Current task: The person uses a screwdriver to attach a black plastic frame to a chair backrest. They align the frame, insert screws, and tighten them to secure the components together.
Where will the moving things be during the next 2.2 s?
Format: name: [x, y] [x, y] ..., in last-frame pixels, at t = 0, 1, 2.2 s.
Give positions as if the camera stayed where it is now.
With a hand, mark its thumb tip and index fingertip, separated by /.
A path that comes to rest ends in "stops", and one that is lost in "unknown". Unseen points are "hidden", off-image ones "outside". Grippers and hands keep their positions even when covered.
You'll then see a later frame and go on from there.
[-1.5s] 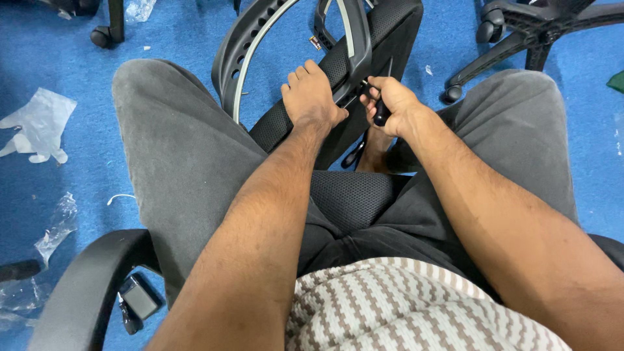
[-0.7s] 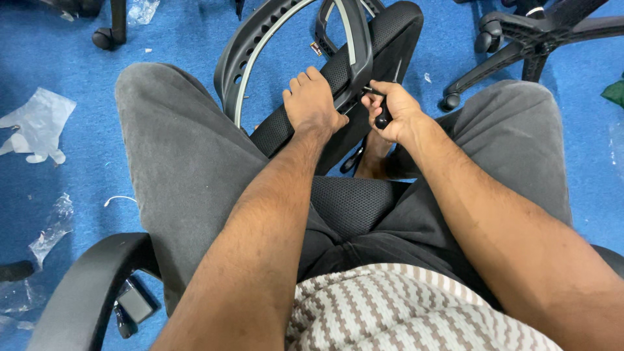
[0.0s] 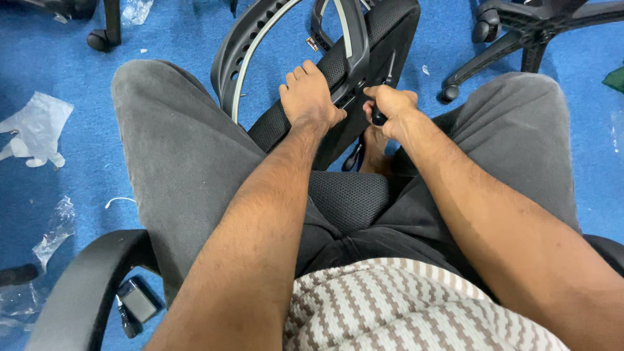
black-handled screwdriver: [377, 110] [387, 112] [401, 113]
black plastic loop armrest frame: [288, 47] [329, 77] [285, 89]
black padded chair cushion: [346, 78] [360, 105] [373, 98]
left hand: [342, 115]/[309, 76] [337, 123]/[327, 87] [369, 102]/[334, 93]
right hand: [367, 91]/[374, 96] [389, 56]/[384, 85] [383, 63]/[390, 86]

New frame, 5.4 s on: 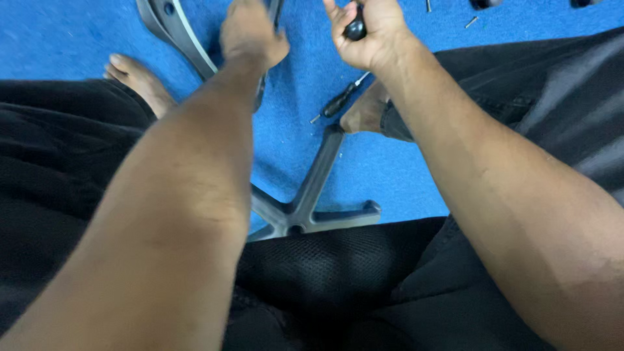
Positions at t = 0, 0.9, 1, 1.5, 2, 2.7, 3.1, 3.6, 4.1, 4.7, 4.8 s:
black-handled screwdriver: [356, 24] [354, 51] [366, 29] [418, 57] [495, 66] [280, 123] [372, 33] [266, 45] [261, 51] [326, 68] [345, 69]
black plastic loop armrest frame: [210, 34] outside outside outside [372, 91] [240, 15] outside outside outside outside outside
left hand: [289, 24]/outside [305, 44]/[296, 23] [312, 33]/[291, 4] outside [270, 3]/[341, 104] unknown
right hand: outside [342, 6]/[342, 33] outside/[352, 21] outside/[385, 41] [359, 91]/[360, 115] [259, 158]/[271, 118] [290, 79]/[318, 53] [233, 144]/[256, 116] [231, 148]/[266, 122] [294, 147]/[335, 109] [295, 128]/[365, 49]

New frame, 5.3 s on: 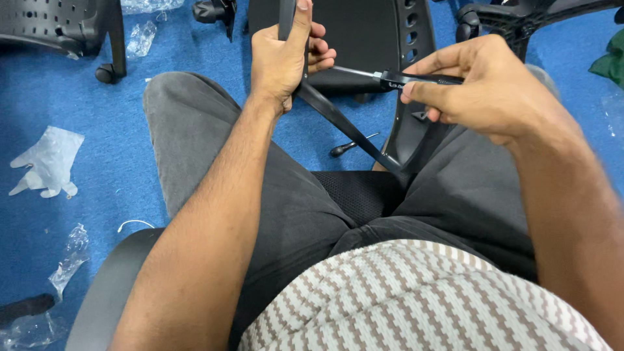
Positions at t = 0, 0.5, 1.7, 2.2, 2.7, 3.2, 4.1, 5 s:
black-handled screwdriver: [395, 80] [382, 102] [375, 93] [380, 89] [382, 79] [382, 83] [381, 80] [396, 83]
black plastic loop armrest frame: [359, 73] [358, 79] [349, 69] [348, 69] [344, 67] [344, 65] stops
left hand: [305, 6]/[320, 35] [330, 21]/[331, 52] [315, 21]/[325, 49] [320, 20]/[324, 50] [317, 20]/[322, 50] [315, 19]/[320, 49] [312, 15]/[318, 44] [315, 11]/[323, 39]
right hand: [407, 92]/[405, 78] [399, 110]/[389, 97] [379, 103]/[372, 93] [392, 100]/[391, 76] [394, 87]/[391, 69] [390, 70]/[394, 49] [409, 64]/[421, 52] [388, 88]/[399, 63]

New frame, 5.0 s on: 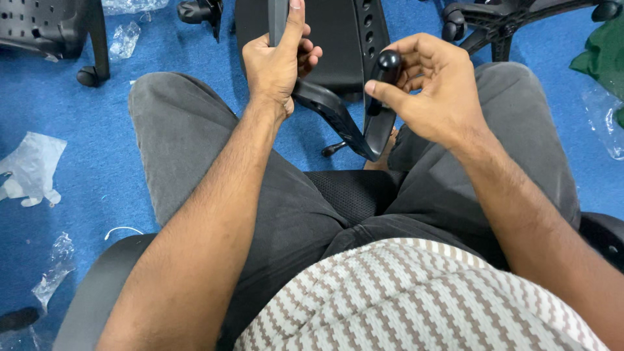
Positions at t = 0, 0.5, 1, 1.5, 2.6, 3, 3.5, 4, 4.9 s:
black-handled screwdriver: [382, 83] [393, 83] [392, 88] [367, 128] [367, 124] [370, 130] [380, 126] [349, 148] [326, 147]
black plastic loop armrest frame: [330, 60] [338, 63] [344, 65] [353, 70] [354, 71] [345, 72] hidden hidden [305, 120]
left hand: [298, 9]/[308, 38] [311, 15]/[318, 45] [337, 27]/[334, 65] [358, 38]/[348, 75] [369, 47]/[352, 81] [367, 41]/[349, 76] unknown
right hand: [375, 88]/[385, 63] [418, 34]/[412, 55] [376, 72]/[376, 70] [335, 100]/[336, 114] [340, 100]/[343, 104] [344, 95]/[344, 104] [356, 94]/[359, 98] [332, 124]/[335, 128] [314, 99]/[319, 103]

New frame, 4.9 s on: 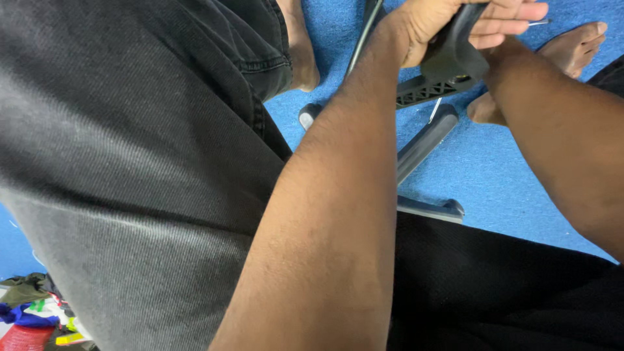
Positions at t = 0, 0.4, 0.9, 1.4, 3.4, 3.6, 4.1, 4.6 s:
black-handled screwdriver: [441, 99] [465, 108] [486, 119] [517, 122] hidden [498, 97] [472, 79] [440, 100]
black plastic loop armrest frame: [419, 54] [443, 54] [424, 45] outside hidden [447, 19] [448, 48] [443, 55]
left hand: outside/[516, 4] [518, 15]/[511, 32] [478, 16]/[445, 30] outside unknown
right hand: [465, 28]/[468, 35] [480, 51]/[480, 57] [493, 87]/[491, 90] [507, 43]/[517, 79] unknown

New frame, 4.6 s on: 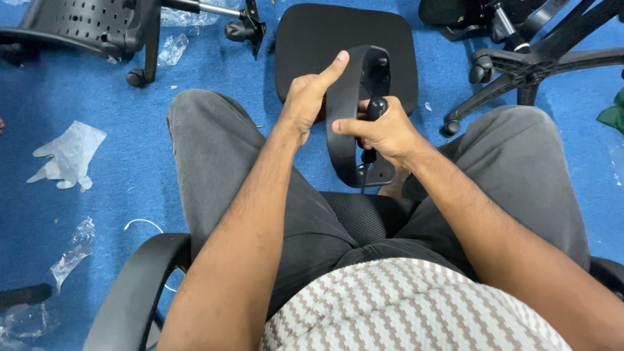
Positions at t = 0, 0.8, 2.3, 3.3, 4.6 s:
black-handled screwdriver: [371, 141] [397, 94] [418, 65] [421, 64] [417, 52]
black plastic loop armrest frame: [359, 115] [340, 72] [380, 44] [378, 48] [372, 43]
left hand: [339, 55]/[345, 90] [305, 45]/[307, 54] [355, 54]/[349, 59] [358, 50]/[352, 56] [348, 44]/[343, 50]
right hand: [338, 129]/[344, 127] [377, 96]/[370, 94] [443, 18]/[469, 54] [457, 33]/[467, 11] [437, 39]/outside

